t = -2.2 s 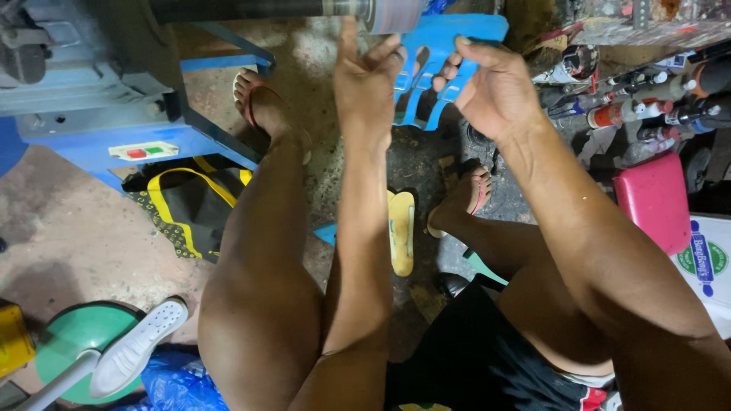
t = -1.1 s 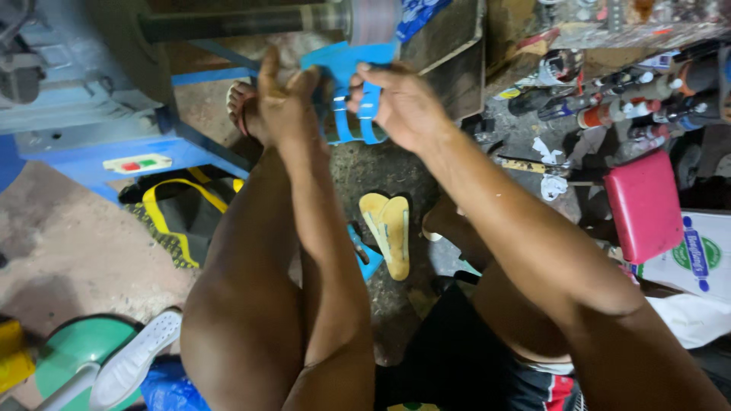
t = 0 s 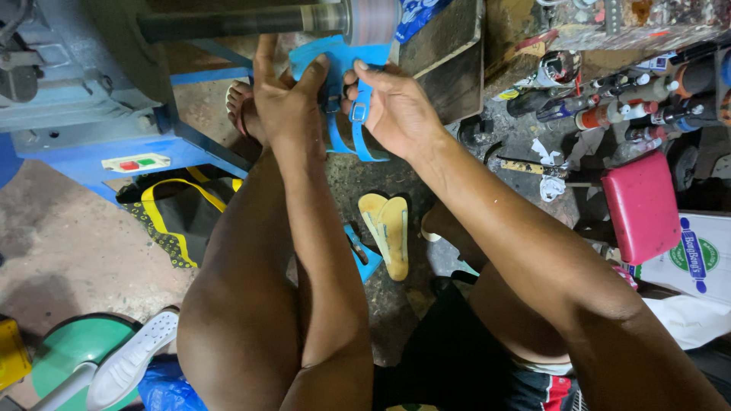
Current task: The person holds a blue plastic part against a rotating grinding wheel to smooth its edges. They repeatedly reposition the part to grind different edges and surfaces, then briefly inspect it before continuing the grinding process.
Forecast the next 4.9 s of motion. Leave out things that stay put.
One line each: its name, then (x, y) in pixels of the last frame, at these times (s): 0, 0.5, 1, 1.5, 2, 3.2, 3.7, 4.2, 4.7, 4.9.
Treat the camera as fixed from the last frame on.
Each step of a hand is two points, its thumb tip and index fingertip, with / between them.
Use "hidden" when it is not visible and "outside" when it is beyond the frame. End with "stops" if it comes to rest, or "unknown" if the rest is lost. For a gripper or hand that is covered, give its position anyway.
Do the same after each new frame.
blue sandal upper with straps: (343, 86) (358, 83) (358, 83) (360, 78) (363, 80) (369, 77) (380, 75) (371, 78) (399, 98) (414, 117)
left hand: (322, 60)/(274, 25) (338, 64)/(297, 26) (338, 62)/(298, 26) (337, 64)/(306, 29) (339, 64)/(312, 32) (349, 60)/(322, 27) (362, 61)/(335, 25) (352, 63)/(325, 28) (385, 99)/(380, 83) (401, 104)/(401, 97)
right hand: (361, 66)/(361, 66) (376, 65)/(373, 68) (376, 63)/(373, 63) (379, 60)/(372, 59) (383, 59)/(374, 59) (390, 61)/(380, 60) (404, 60)/(397, 60) (393, 61)/(387, 56) (405, 104)/(396, 100) (424, 117)/(413, 112)

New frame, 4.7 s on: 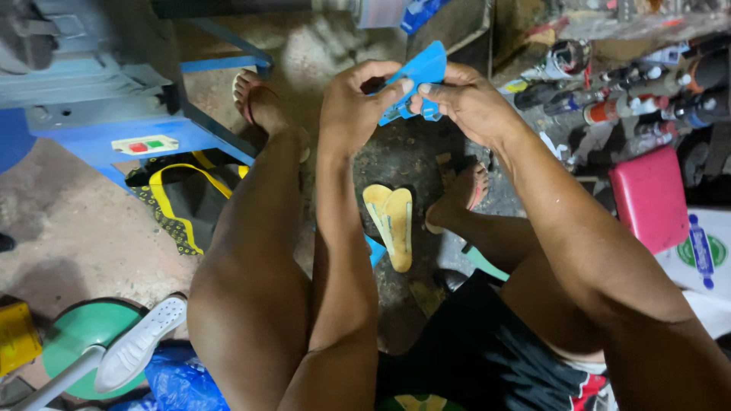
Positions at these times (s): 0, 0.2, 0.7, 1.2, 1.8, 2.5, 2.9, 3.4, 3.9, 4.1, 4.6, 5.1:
blue sandal upper with straps: (415, 82) (428, 102) (467, 120) (515, 169) (461, 238) (461, 191) (458, 174) (464, 181) (413, 214) (380, 256) (355, 297) (355, 297)
blue sandal upper with straps: (375, 251) (375, 251) (375, 251) (375, 251) (375, 251) (375, 251) (375, 251) (375, 251) (375, 251) (375, 251) (351, 247) (341, 247)
left hand: (401, 82)/(396, 67) (417, 88)/(417, 81) (469, 120)/(472, 112) (516, 180)/(518, 168) (401, 216)/(394, 210) (457, 219)/(471, 204) (424, 185)/(429, 193) (413, 181)/(397, 187) (381, 211)/(355, 220) (337, 221)/(333, 220) (312, 190)/(288, 158) (316, 192)/(295, 167)
right hand: (421, 89)/(411, 86) (440, 103)/(428, 98) (487, 124)/(475, 120) (539, 186)/(521, 181) (492, 235)/(481, 236) (558, 190)/(625, 150) (521, 188)/(502, 181) (541, 196)/(529, 206) (465, 215)/(457, 217) (418, 252)/(409, 251) (334, 221)/(355, 197) (328, 223)/(341, 221)

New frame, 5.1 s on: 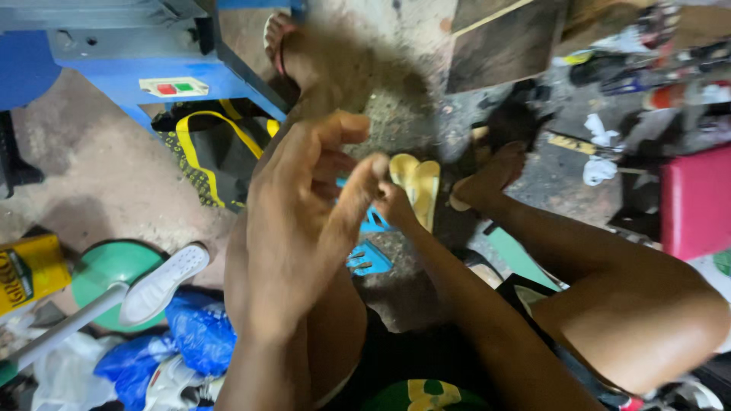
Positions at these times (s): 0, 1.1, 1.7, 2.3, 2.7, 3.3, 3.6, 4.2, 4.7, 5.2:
blue sandal upper with straps: (371, 213) (500, 256) (456, 65) (435, 37) (431, 51) (458, 51) (454, 49) (446, 42) (445, 53) (458, 32)
left hand: (378, 162)/(354, 129) (484, 154)/(485, 131) outside outside outside outside outside outside outside outside
right hand: (360, 187)/(374, 186) (568, 149)/(547, 158) outside outside outside (461, 11)/(454, 9) outside outside outside outside

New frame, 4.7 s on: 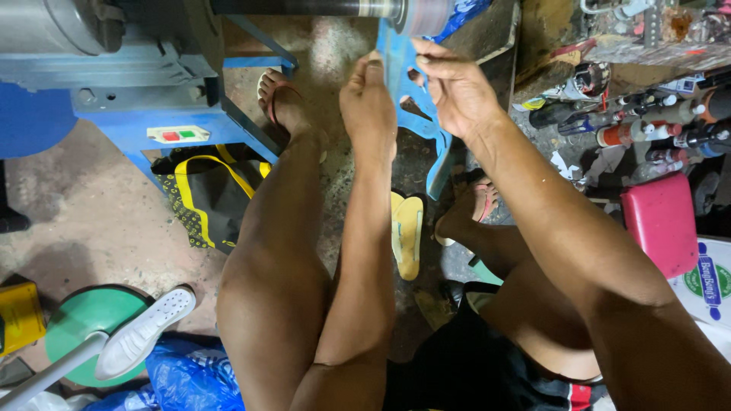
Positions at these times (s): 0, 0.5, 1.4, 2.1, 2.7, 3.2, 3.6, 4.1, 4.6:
blue sandal upper with straps: (416, 105) (424, 89) (426, 108) (424, 105) (425, 120) (409, 92) (404, 58) (383, 44) (381, 35)
left hand: (372, 60)/(390, 57) (375, 35)/(368, 8) (381, 65)/(358, 29) (378, 51)/(360, 23) (385, 51)/(369, 25) (396, 72)/(380, 48) (414, 65)/(429, 87) (388, 44)/(401, 42) (383, 38)/(397, 30)
right hand: (421, 61)/(402, 44) (428, 38)/(421, 34) (430, 64)/(411, 43) (427, 58)/(410, 44) (422, 62)/(413, 48) (439, 68)/(436, 69) (458, 59)/(453, 55) (444, 53)/(436, 45) (446, 44)/(438, 34)

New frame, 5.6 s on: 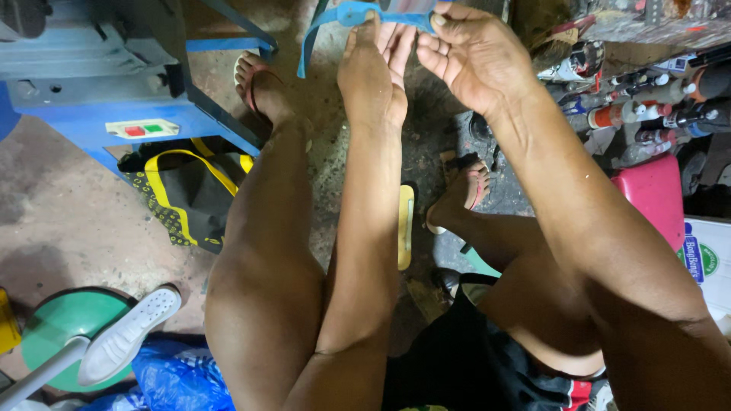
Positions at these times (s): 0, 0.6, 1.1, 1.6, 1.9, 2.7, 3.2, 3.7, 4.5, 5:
blue sandal upper with straps: (363, 16) (361, 23) (354, 20) (371, 27) (371, 22) (361, 29) (366, 33) (374, 31) (376, 38) (375, 37)
left hand: (369, 17)/(378, 8) (372, 20)/(379, 19) (362, 18)/(365, 2) (376, 35)/(376, 16) (369, 21)/(370, 4) (372, 27)/(369, 12) (361, 21)/(376, 23) (361, 14)/(383, 15) (363, 25)/(379, 23) (366, 25)/(385, 25)
right hand: (437, 18)/(435, 12) (439, 48)/(422, 30) (433, 27)/(427, 15) (444, 46)/(421, 26) (442, 23)/(430, 12) (442, 36)/(432, 29) (431, 38)/(420, 20) (438, 22)/(431, 31) (435, 33)/(426, 33) (442, 33)/(440, 39)

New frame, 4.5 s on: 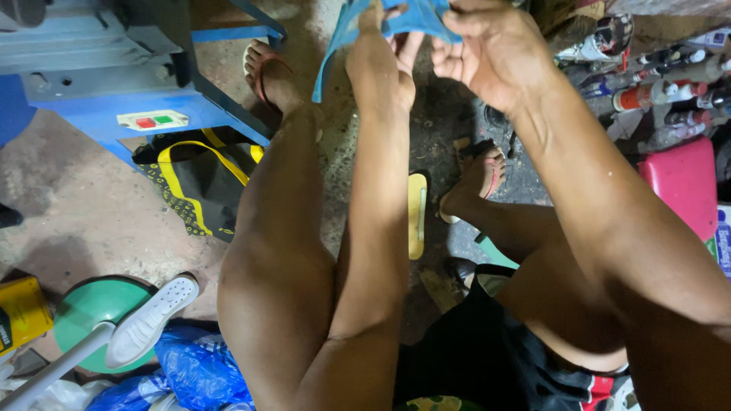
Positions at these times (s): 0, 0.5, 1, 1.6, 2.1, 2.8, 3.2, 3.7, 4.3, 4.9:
blue sandal upper with straps: (386, 18) (385, 17) (388, 28) (392, 19) (386, 30) (392, 28) (392, 38) (394, 27) (391, 35) (392, 25)
left hand: (373, 5)/(389, 2) (376, 5)/(396, 4) (382, 16)/(401, 14) (381, 2)/(388, 1) (385, 13)/(395, 8) (380, 3)/(395, 1) (384, 17)/(394, 12) (383, 9)/(395, 2) (382, 18)/(396, 7) (381, 12)/(389, 6)
right hand: (449, 10)/(440, 10) (457, 9)/(455, 16) (460, 32)/(441, 22) outside/(444, 4) (455, 11)/(458, 6) (455, 11)/(447, 6) (452, 35)/(428, 6) (460, 17)/outside (449, 33)/(421, 1) (450, 14)/(431, 2)

